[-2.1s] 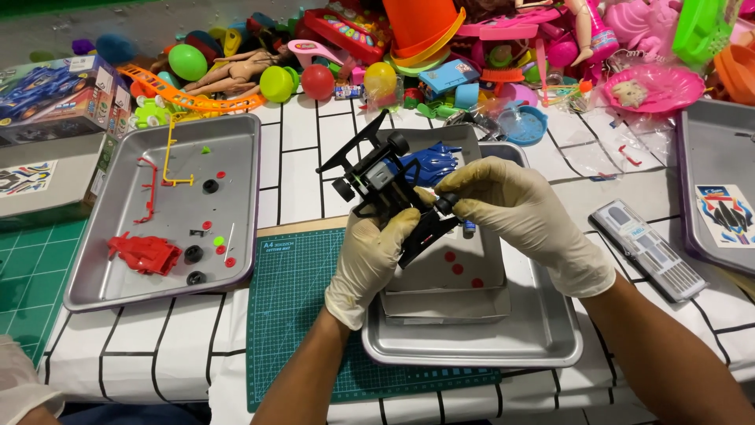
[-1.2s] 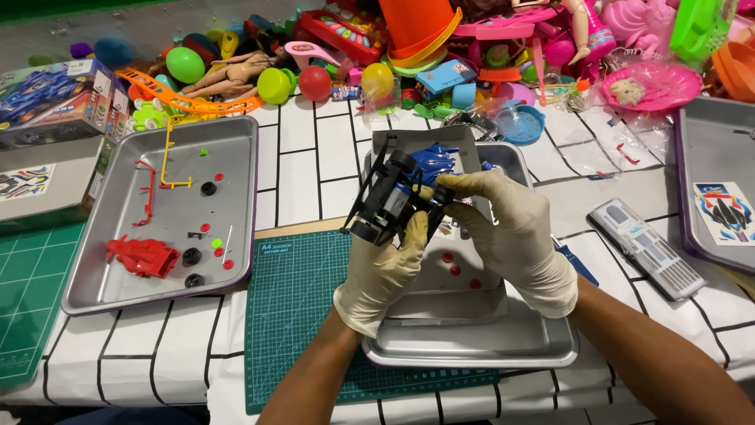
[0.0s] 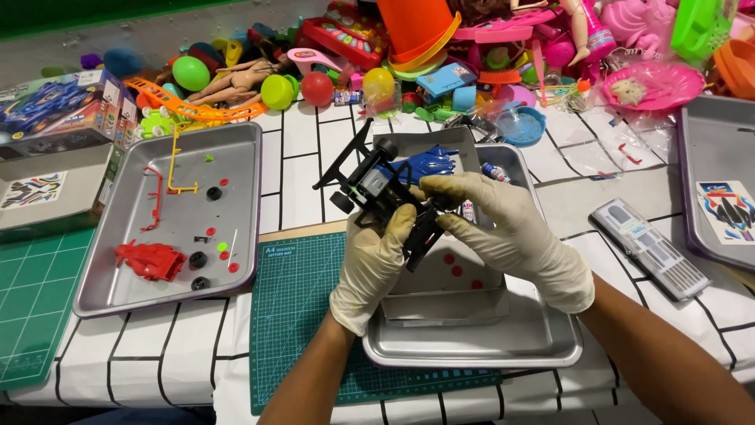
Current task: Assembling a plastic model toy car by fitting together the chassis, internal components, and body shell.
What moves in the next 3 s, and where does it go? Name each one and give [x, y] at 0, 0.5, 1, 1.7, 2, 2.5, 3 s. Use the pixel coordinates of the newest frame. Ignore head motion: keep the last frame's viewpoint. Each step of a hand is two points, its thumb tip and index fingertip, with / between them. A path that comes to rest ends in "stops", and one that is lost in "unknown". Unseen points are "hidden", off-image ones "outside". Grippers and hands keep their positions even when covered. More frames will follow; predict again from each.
black toy car chassis: [389, 196] [386, 200] [384, 204] [403, 201] stops
left hand: [430, 208]/[424, 187] [424, 206]/[411, 193] [421, 210]/[409, 187] [371, 203]/[407, 189] [360, 210]/[421, 198] [422, 211]/[413, 173] [423, 208]/[414, 176]
right hand: [434, 210]/[425, 177] [432, 217]/[425, 187] [420, 234]/[420, 175] [424, 250]/[441, 158] [423, 247]/[443, 161] [421, 246]/[436, 178] [418, 246]/[438, 167]

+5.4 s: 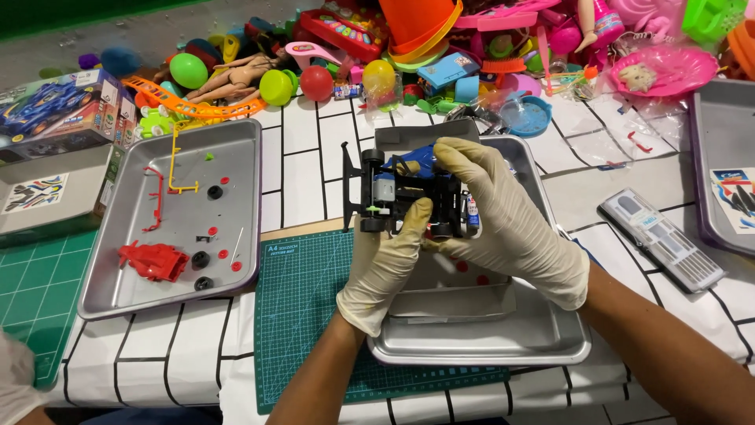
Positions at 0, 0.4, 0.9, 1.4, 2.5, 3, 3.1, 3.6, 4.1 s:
black toy car chassis: [406, 192] [407, 188] [425, 163] stops
left hand: [388, 205]/[415, 193] [397, 221]/[419, 205] [390, 200]/[374, 175] [384, 184]/[380, 163] [402, 190]/[373, 152] [402, 186]/[368, 153] [419, 194]/[371, 151] [389, 182]/[369, 151] [403, 186]/[374, 158]
right hand: [421, 238]/[440, 152] [430, 234]/[444, 150] [442, 206]/[464, 127] [441, 197]/[465, 128] [444, 197]/[463, 130] [444, 198]/[461, 132] [443, 196]/[462, 131] stops

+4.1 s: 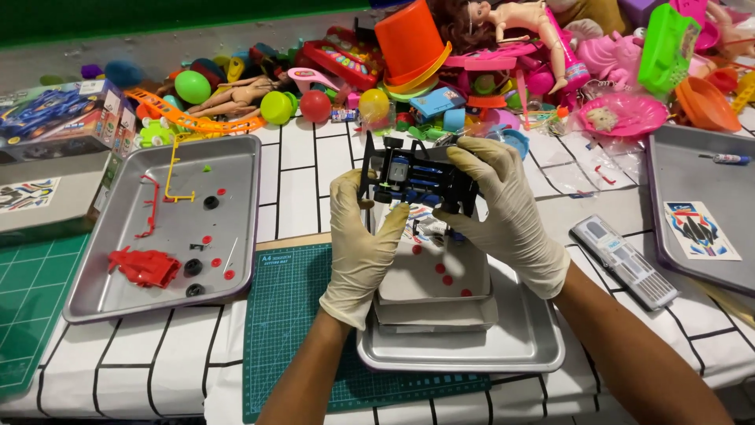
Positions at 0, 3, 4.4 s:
black toy car chassis: [419, 179] [399, 177] [426, 210]
left hand: [399, 197]/[373, 172] [363, 189]/[354, 166] [405, 208]/[407, 184]
right hand: [430, 207]/[451, 149] [682, 204]/[637, 208] [431, 188]/[430, 146]

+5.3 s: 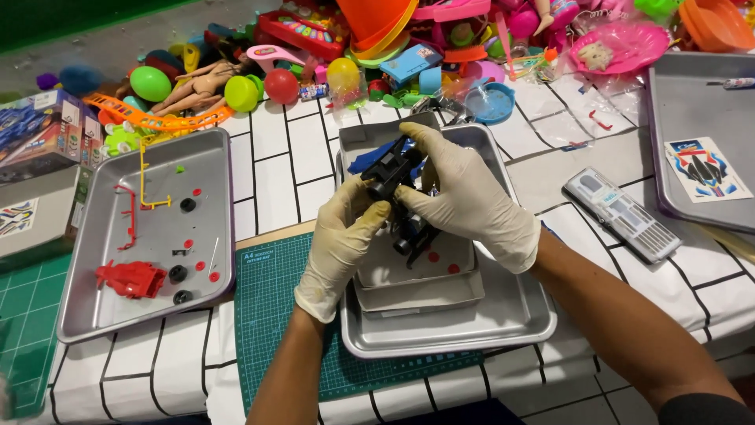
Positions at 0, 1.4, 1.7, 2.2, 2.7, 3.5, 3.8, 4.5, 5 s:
black toy car chassis: [401, 195] [395, 199] [389, 199] [388, 217] [391, 217] [393, 219] [391, 219] [389, 209] [381, 214]
left hand: [394, 204]/[388, 181] [386, 218]/[380, 153] [370, 218]/[379, 163] [371, 197]/[382, 167] [372, 195]/[387, 162] [383, 203]/[389, 166] [381, 204]/[390, 168] [383, 201]/[390, 179] [371, 192]/[363, 168]
right hand: [401, 189]/[402, 124] [393, 192]/[388, 126] [387, 197]/[380, 140] [387, 191]/[383, 159] [401, 185]/[383, 159] [388, 186]/[391, 166] [387, 187]/[390, 170] [396, 178]/[398, 159] [390, 186]/[390, 170]

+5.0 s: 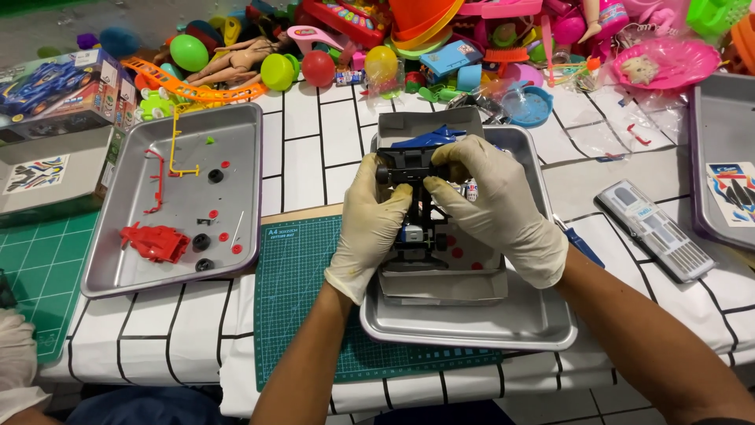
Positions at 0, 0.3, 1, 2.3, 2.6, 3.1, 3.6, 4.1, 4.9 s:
black toy car chassis: [419, 204] [418, 203] [415, 199] [371, 168] [380, 177] [386, 182] [389, 186] [389, 173] [395, 153]
left hand: [412, 180]/[407, 156] [415, 175]/[407, 155] [411, 167]/[403, 153] [360, 143]/[350, 138] [366, 142]/[356, 137] [377, 160]/[365, 145] [377, 165]/[367, 144] [374, 192]/[339, 145] [402, 191]/[381, 139]
right hand: [431, 177]/[434, 161] [433, 171]/[431, 155] [434, 169]/[446, 137] [440, 185]/[442, 177] [425, 222]/[429, 211] [439, 203]/[438, 187] [430, 215]/[428, 210] [446, 193]/[441, 189] [436, 169]/[439, 154]

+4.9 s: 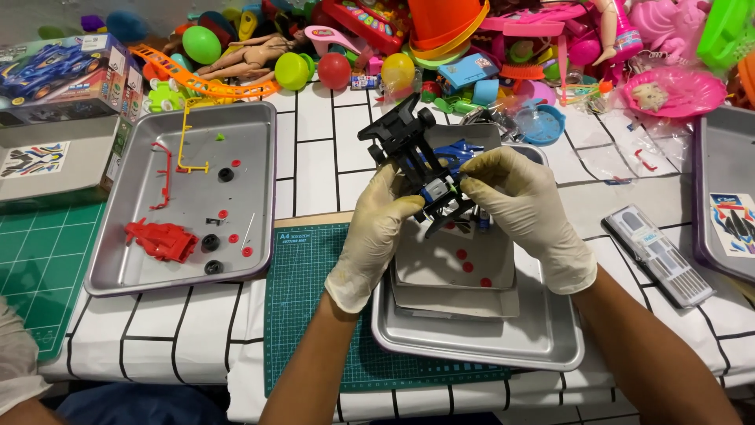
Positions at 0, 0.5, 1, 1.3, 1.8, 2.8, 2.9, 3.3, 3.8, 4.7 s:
black toy car chassis: [418, 165] [424, 169] [392, 159] [376, 160] [379, 167] [392, 175] [393, 177] [397, 175] [412, 181] [418, 183]
blue toy car body shell: [457, 155] [457, 155] [457, 155] [445, 163] [446, 166] [422, 183] [423, 184] [439, 164] [420, 170] [424, 175]
left hand: [423, 204]/[402, 149] [424, 211]/[394, 164] [396, 192]/[372, 148] [383, 184]/[362, 145] [384, 182]/[371, 159] [415, 161]/[384, 142] [416, 163]/[389, 141] [427, 180]/[402, 146] [440, 187]/[414, 146] [390, 185]/[396, 173]
right hand: [458, 184]/[462, 169] [467, 177]/[462, 163] [472, 188]/[471, 178] [488, 180]/[479, 164] [487, 189]/[485, 180] [453, 205]/[451, 200] [452, 210]/[455, 199] [461, 200]/[469, 167] [445, 209]/[442, 174] [471, 194]/[438, 173]

